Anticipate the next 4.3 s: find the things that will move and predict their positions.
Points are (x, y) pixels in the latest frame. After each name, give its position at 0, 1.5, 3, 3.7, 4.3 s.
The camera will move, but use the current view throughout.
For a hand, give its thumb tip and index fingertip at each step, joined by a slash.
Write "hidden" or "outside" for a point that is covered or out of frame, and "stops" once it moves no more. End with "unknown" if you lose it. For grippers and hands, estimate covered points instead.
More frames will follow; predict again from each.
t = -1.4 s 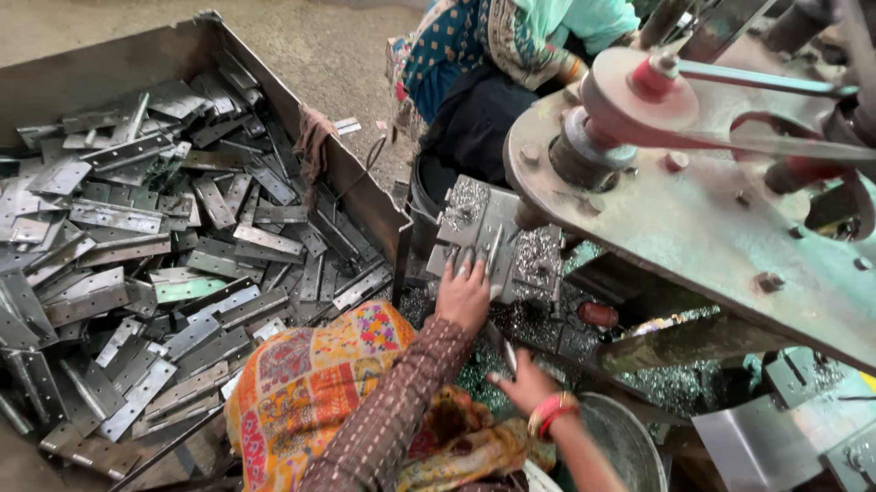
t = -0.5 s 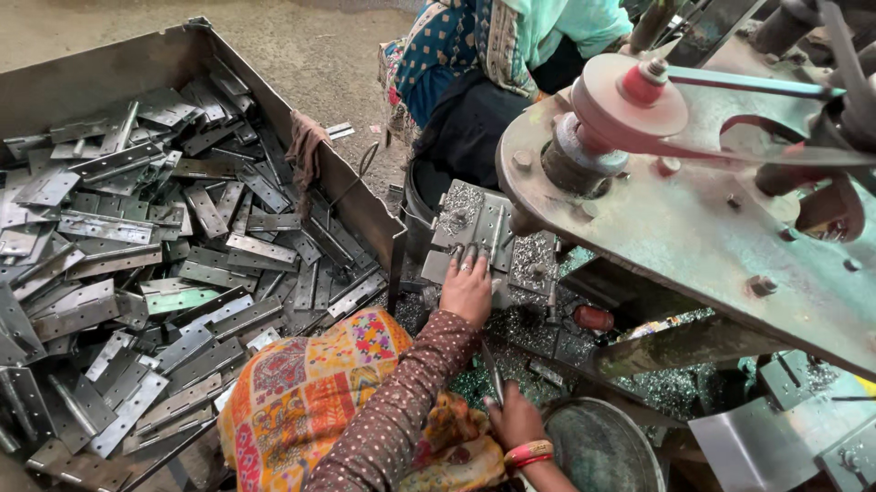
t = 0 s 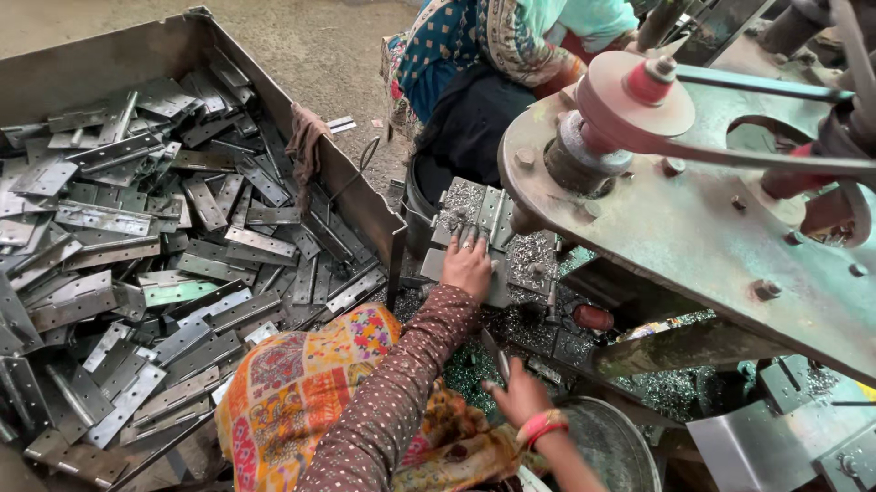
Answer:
steel hinge with holes: hidden (358, 227) (491, 255) (494, 228) (494, 217)
left hand: (486, 267)/(483, 261) (351, 250)/(348, 240) (486, 295)/(480, 277) (493, 278)/(486, 265) (491, 262)/(486, 253)
right hand: (487, 384)/(513, 373) (513, 352)/(529, 329) (494, 383)/(519, 367) (492, 380)/(517, 368) (491, 381)/(514, 373)

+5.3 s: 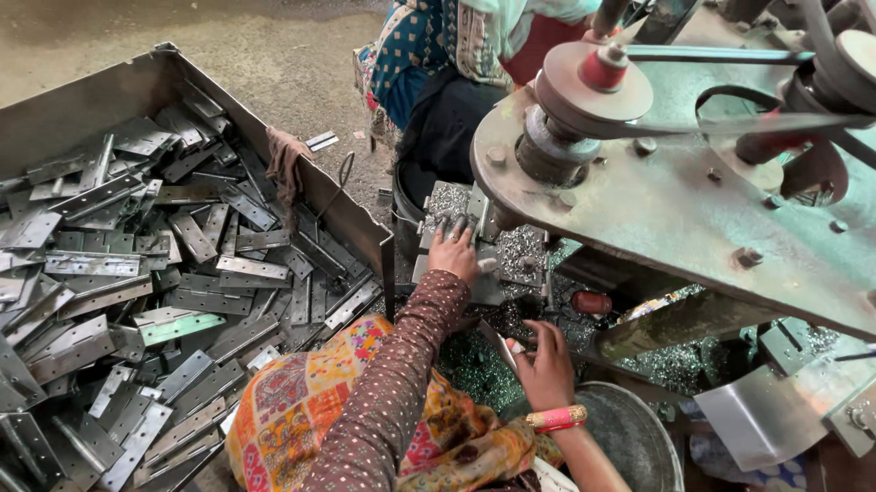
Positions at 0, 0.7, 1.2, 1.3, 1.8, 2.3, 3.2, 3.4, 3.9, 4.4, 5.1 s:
steel drill feed lever: (501, 348) (511, 360) (511, 360) (511, 360) (493, 368) (504, 341) (496, 366) (498, 365) (498, 376) (518, 357) (510, 356)
steel hinge with holes: (478, 216) (488, 297) (447, 262) (452, 265) (474, 254) (480, 236) (479, 229) (479, 234) (484, 212) (481, 222) (481, 222)
left hand: (495, 257)/(467, 247) (480, 310)/(479, 303) (471, 292)/(439, 269) (483, 307)/(452, 279) (479, 284)/(468, 275) (485, 271)/(475, 260) (483, 274)/(476, 264) (478, 283)/(476, 274) (478, 265)/(475, 260) (262, 330)/(265, 333) (188, 346)/(166, 326)
right hand: (510, 342)/(528, 318) (540, 338)/(562, 319) (537, 339)/(556, 322) (535, 339)/(552, 322) (485, 401)/(511, 361) (493, 373)/(518, 357) (493, 395)/(512, 385) (493, 390)/(516, 371) (490, 402)/(507, 389) (522, 339)/(536, 327) (522, 354)/(530, 339)

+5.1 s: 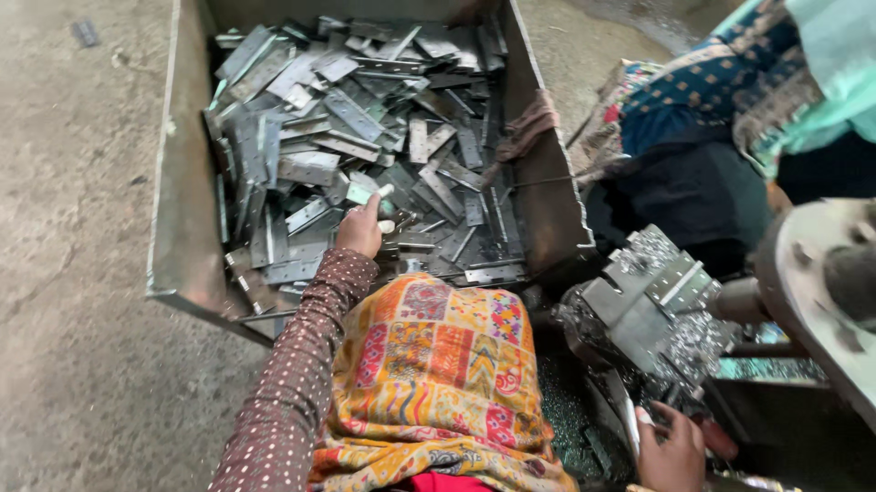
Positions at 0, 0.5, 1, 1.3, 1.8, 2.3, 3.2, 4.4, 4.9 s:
steel drill feed lever: (623, 407) (630, 388) (635, 400) (624, 397) (592, 411) (600, 402) (617, 395) (614, 403) (648, 418)
steel hinge with holes: (382, 212) (640, 284) (640, 325) (647, 307) (649, 311) (662, 288) (668, 288) (673, 274) (656, 354)
left hand: (384, 219)/(380, 195) (621, 275)/(652, 254) (631, 366)/(623, 332) (634, 334)/(631, 317) (624, 351)/(625, 328) (631, 325)/(629, 315) (635, 328)/(635, 314) (643, 315)/(640, 310) (637, 366)/(645, 356)
right hand: (639, 414)/(655, 407) (643, 404)/(659, 395) (637, 402)/(654, 395) (626, 405)/(644, 397) (572, 429)/(600, 429) (581, 432)/(607, 426) (589, 416)/(618, 417) (599, 411)/(631, 411) (674, 409)/(719, 410)

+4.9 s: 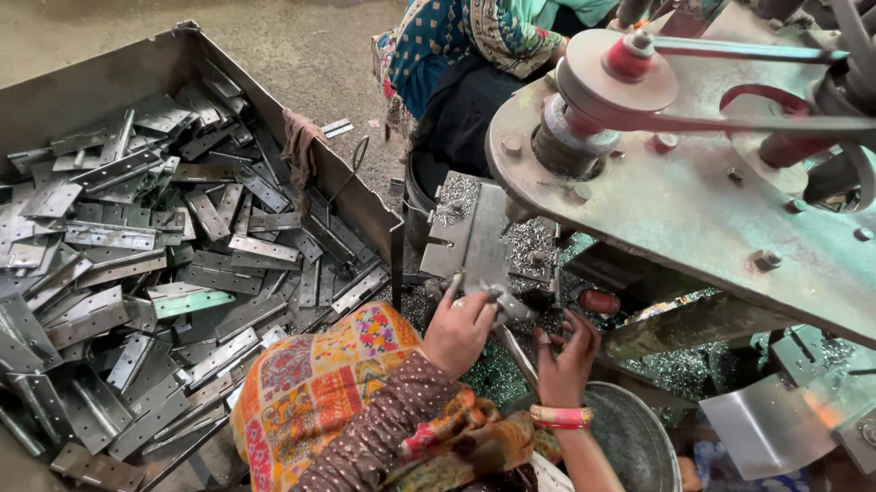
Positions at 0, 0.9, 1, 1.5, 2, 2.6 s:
steel drill feed lever: (517, 355) (516, 348) (508, 351) (509, 343) (499, 361) (502, 349)
steel hinge with holes: (495, 297) (488, 251) (490, 251) (490, 253) (485, 257) (490, 236)
left hand: (488, 316)/(489, 303) (491, 283)/(485, 271) (486, 283)/(483, 268) (484, 286)/(481, 272) (479, 291)/(476, 275) (489, 278)/(481, 267)
right hand: (538, 331)/(568, 310) (525, 344)/(546, 319) (512, 367)/(533, 335) (496, 379)/(523, 359) (495, 391)/(518, 373) (499, 384)/(523, 367)

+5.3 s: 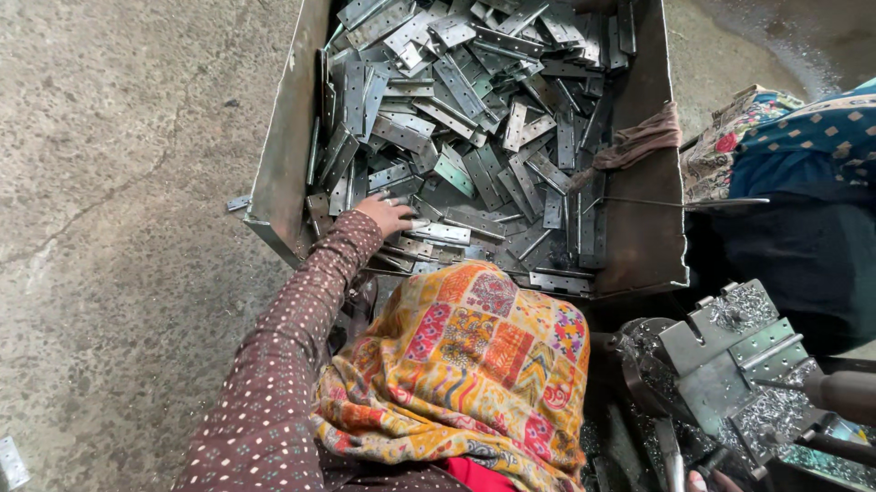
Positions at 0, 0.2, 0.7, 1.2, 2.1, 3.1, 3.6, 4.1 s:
steel drill feed lever: (671, 454) (671, 454) (671, 454) (666, 446) (675, 434) (637, 431) (660, 428) (628, 437)
steel hinge with holes: hidden hidden (408, 210) (420, 166) (725, 352) (729, 350) (741, 338) (726, 346)
left hand: (391, 224)/(414, 222) (395, 226)/(409, 227) (396, 228)/(412, 232) (411, 193)/(416, 191) (700, 394)/(702, 363) (685, 383)/(688, 366) (700, 369)/(700, 353) (688, 370)/(691, 357)

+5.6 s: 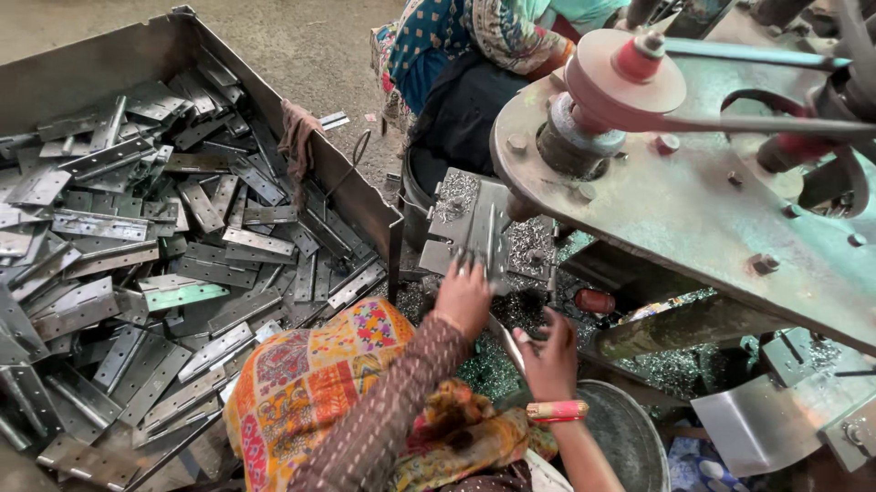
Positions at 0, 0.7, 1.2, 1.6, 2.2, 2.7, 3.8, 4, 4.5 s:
steel drill feed lever: (512, 350) (512, 350) (512, 350) (508, 346) (502, 335) (494, 360) (504, 368) (516, 363) (518, 360)
steel hinge with holes: (486, 246) (466, 252) (467, 252) (486, 248) (485, 238) (485, 242) (490, 208) (499, 225) (499, 225)
left hand: (485, 294)/(482, 284) (464, 256)/(455, 250) (488, 289)/(455, 261) (492, 279)/(480, 267) (478, 283)/(476, 263) (484, 290)/(476, 275) (484, 253)/(484, 241) (477, 276)/(470, 272) (195, 361)/(204, 338)
right hand: (516, 333)/(546, 309) (542, 328)/(568, 315) (538, 330)/(563, 314) (515, 341)/(541, 322) (491, 369)/(515, 353) (488, 389)/(511, 372) (493, 393)/(515, 389) (511, 381)/(529, 370) (536, 349)/(553, 337)

